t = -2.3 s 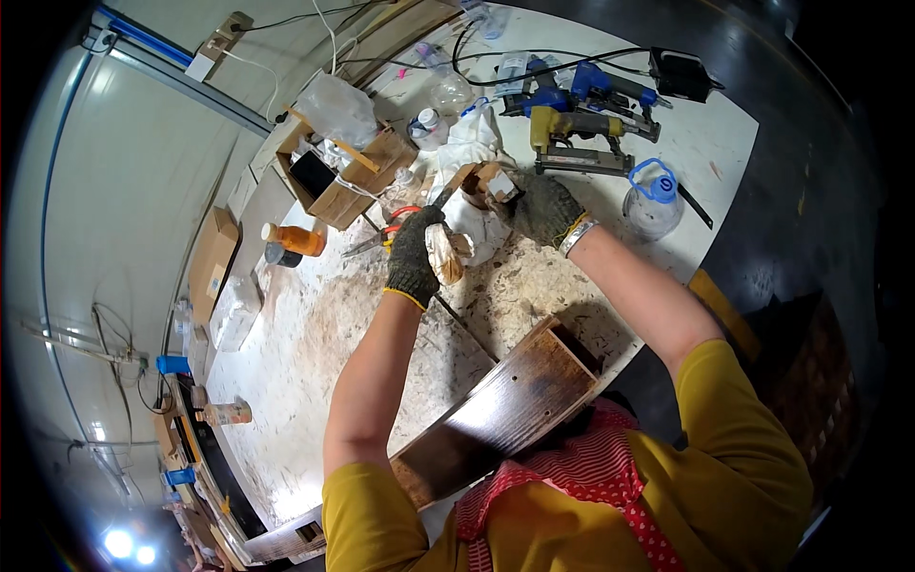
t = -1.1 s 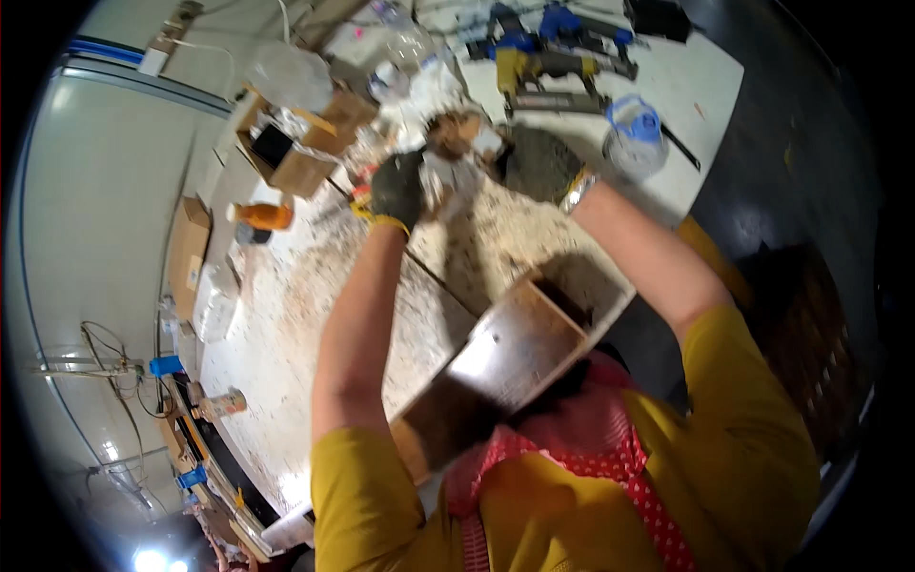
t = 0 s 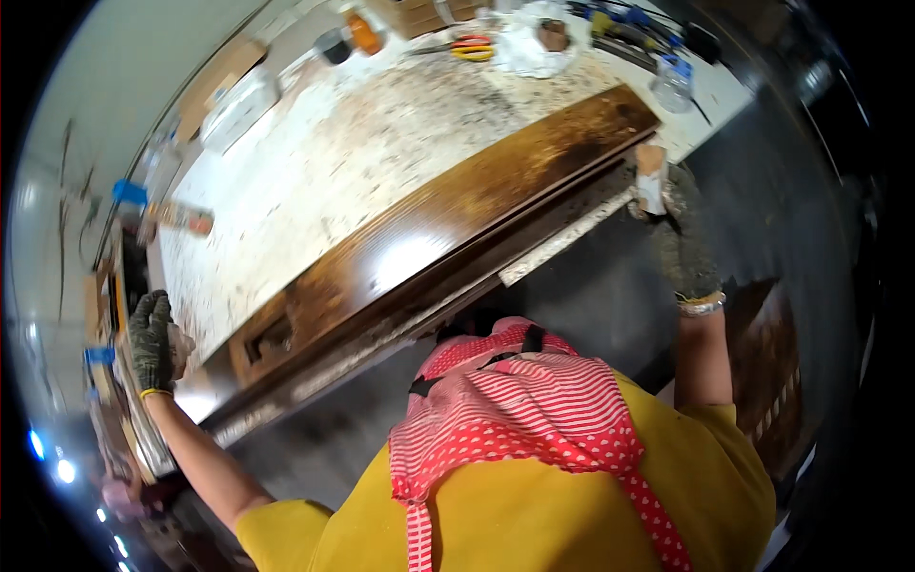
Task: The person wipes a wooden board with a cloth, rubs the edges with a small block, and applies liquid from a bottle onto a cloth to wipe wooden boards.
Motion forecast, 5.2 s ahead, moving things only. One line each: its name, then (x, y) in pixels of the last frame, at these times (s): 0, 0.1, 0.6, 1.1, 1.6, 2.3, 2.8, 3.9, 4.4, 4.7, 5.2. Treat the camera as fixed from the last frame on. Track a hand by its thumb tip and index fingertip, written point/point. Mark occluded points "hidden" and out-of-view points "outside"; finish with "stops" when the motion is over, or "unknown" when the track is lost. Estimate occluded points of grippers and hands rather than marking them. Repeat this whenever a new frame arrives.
stained white cloth: (177, 347) (191, 396) (231, 465) (192, 449) (189, 435) (173, 432) (174, 430) (156, 435) (159, 431) (161, 428) (164, 425)
small sanding block: (650, 177) (642, 186) (414, 306) (388, 314) (395, 298) (256, 371) (231, 390) (180, 428) (171, 434) (179, 427) (167, 437)
left hand: (163, 303)/(162, 292) (172, 356)/(170, 348) (203, 448)/(202, 442) (172, 427)/(164, 412) (174, 413)/(173, 404) (167, 409)/(168, 407) (169, 409)/(169, 399) (154, 421)/(153, 412) (161, 422)/(163, 411) stops
right hand: (664, 190)/(653, 164) (661, 198)/(645, 170) (420, 316)/(412, 284) (390, 334)/(392, 303) (401, 312)/(401, 287) (268, 390)/(260, 374) (246, 403)/(234, 385) (192, 435)/(181, 428) (183, 443)/(172, 435) (186, 437)/(178, 427) (176, 448)/(165, 438)

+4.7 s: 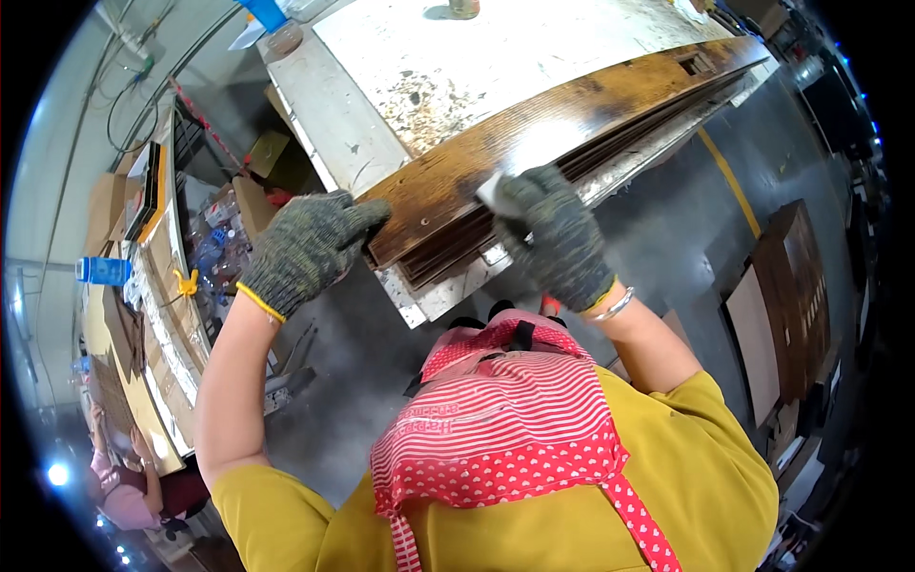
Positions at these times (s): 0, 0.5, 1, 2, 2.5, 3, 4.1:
stained white cloth: (338, 268) (337, 267) (383, 345) hidden hidden (431, 306) (537, 168)
small sanding block: (493, 193) (417, 244) (479, 182) (343, 194) (380, 176) (565, 79) (634, 57)
left hand: (351, 244)/(374, 209) (354, 233)/(376, 207) (387, 310)/(394, 274) (475, 275)/(468, 249) (473, 268)/(463, 246) (429, 258)/(429, 233) (547, 123)/(528, 125)
right hand: (500, 221)/(501, 188) (433, 276)/(418, 244) (495, 210)/(464, 177) (349, 194)/(350, 179) (395, 168)/(389, 162) (566, 78)/(558, 76) (639, 60)/(630, 58)

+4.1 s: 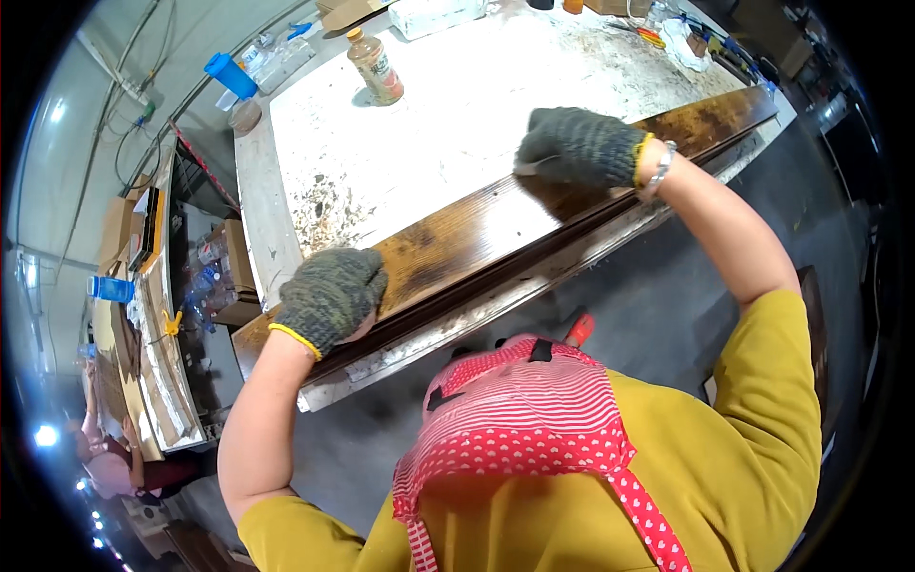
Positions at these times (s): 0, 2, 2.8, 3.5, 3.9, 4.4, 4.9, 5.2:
stained white cloth: (360, 326) (668, 175) (668, 171) (669, 169) (667, 171) (672, 180) (703, 137) (751, 85)
small sanding block: (526, 166) (717, 91) hidden hidden hidden (710, 77) (722, 70) (731, 65)
left hand: (378, 278)/(368, 275) (668, 155)/(668, 156) (667, 155)/(663, 159) (670, 156)/(663, 165) (667, 160)/(661, 169) (669, 166)/(661, 174) (689, 117)/(685, 116) (739, 67)/(723, 50)
right hand: (529, 171)/(525, 165) (717, 98)/(719, 101) (748, 86)/(749, 87) (713, 93)/(711, 94) (751, 91)/(754, 91) (711, 85)/(707, 76) (749, 76)/(740, 62) (756, 86)/(752, 53)

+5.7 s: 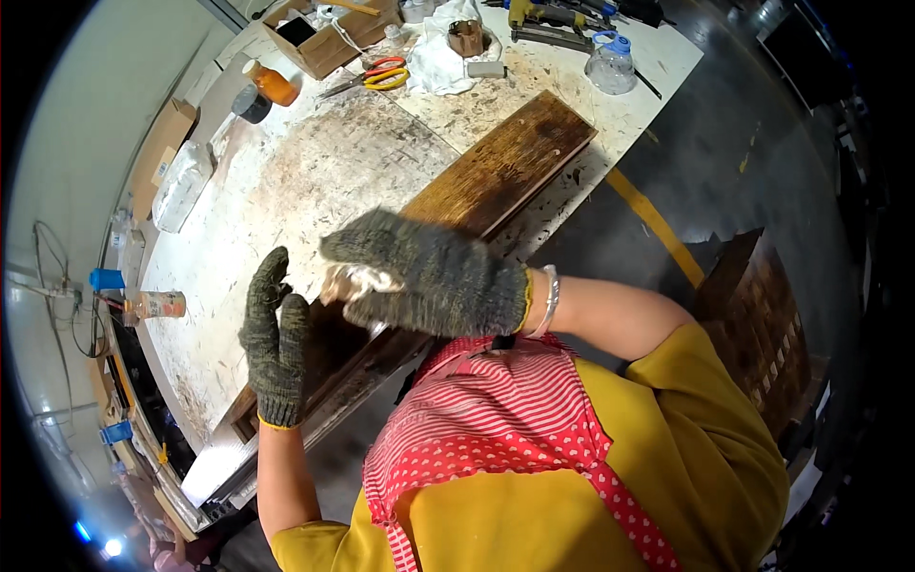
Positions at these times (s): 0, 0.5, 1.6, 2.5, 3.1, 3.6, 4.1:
stained white cloth: (355, 282) (391, 269) (514, 104) (607, 109) (480, 165) (537, 114) (668, 151)
left hand: (296, 295)/(284, 257) (346, 303)/(328, 263) (338, 300)/(330, 271) unknown
right hand: (364, 302)/(328, 251) (417, 286)/(399, 259) (528, 95)/(513, 86) (601, 94)/(597, 88) (474, 159)/(461, 145) (535, 121)/(548, 109) (672, 135)/(660, 112)

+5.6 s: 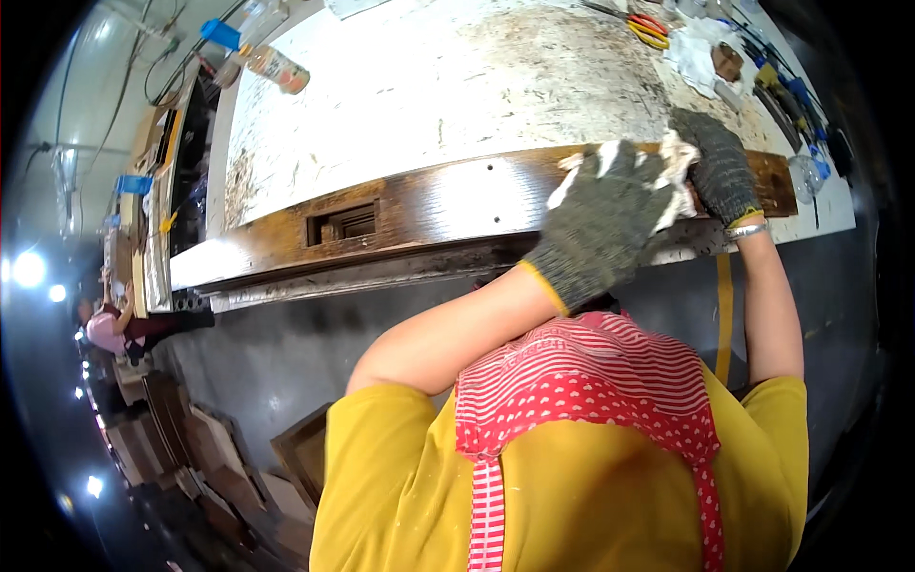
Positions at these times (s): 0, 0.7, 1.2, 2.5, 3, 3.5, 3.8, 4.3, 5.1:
stained white cloth: (650, 172) (386, 212) (254, 272) (248, 249) (202, 266) (212, 260) (187, 266) (184, 286) (185, 259)
left hand: (661, 247)/(669, 178) (386, 263)/(385, 223) (259, 303)/(248, 281) (254, 293)/(237, 256) (209, 300)/(197, 270) (213, 292)/(202, 267) (191, 293)/(181, 273) (187, 301)/(179, 292) (174, 259)/(176, 252)
right hand: (691, 148)/(681, 121) (636, 152)/(636, 129) (640, 147)/(636, 122) (477, 168)/(476, 144) (501, 164)/(497, 145) (543, 157)/(541, 142) (552, 155)/(549, 140) (559, 160)/(556, 144) (569, 168)/(568, 153)

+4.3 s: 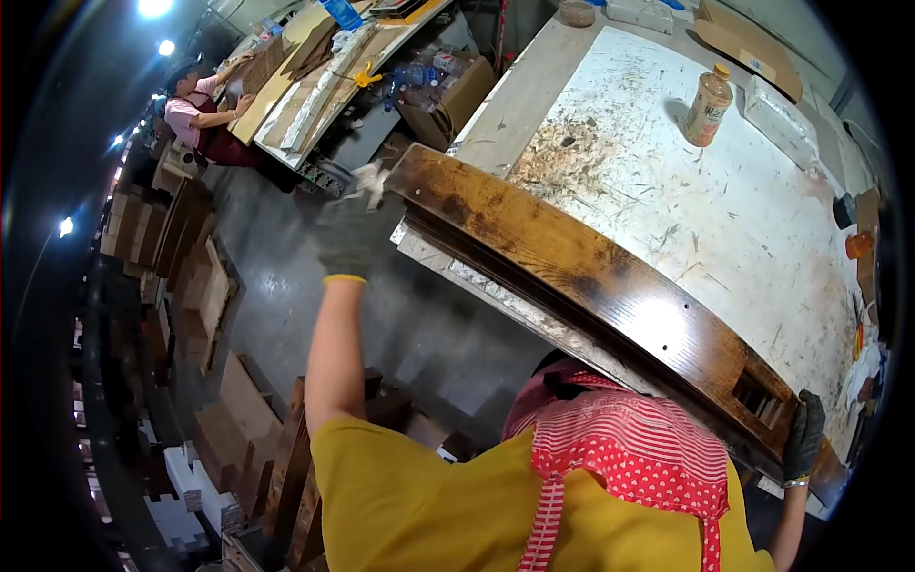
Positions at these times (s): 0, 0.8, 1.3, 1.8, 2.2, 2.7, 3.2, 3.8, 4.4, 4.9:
stained white cloth: (367, 183) (397, 154) (379, 128) (442, 152) (495, 175) (820, 378) hidden (848, 404) (837, 382) (837, 373)
left hand: (373, 212)/(368, 190) (400, 148)/(403, 139) (402, 136)/(393, 134) (625, 268)/(632, 259) (508, 201)/(501, 187) (834, 393)/(832, 378) (749, 365)/(746, 338) (650, 413)/(652, 405) (694, 370)/(699, 349) (729, 346)/(726, 320)
right hand: (801, 413)/(803, 398) (799, 420)/(801, 406) (799, 417)/(800, 403) (796, 411)/(800, 396) (794, 406)/(799, 390) (820, 417)/(835, 397) unknown

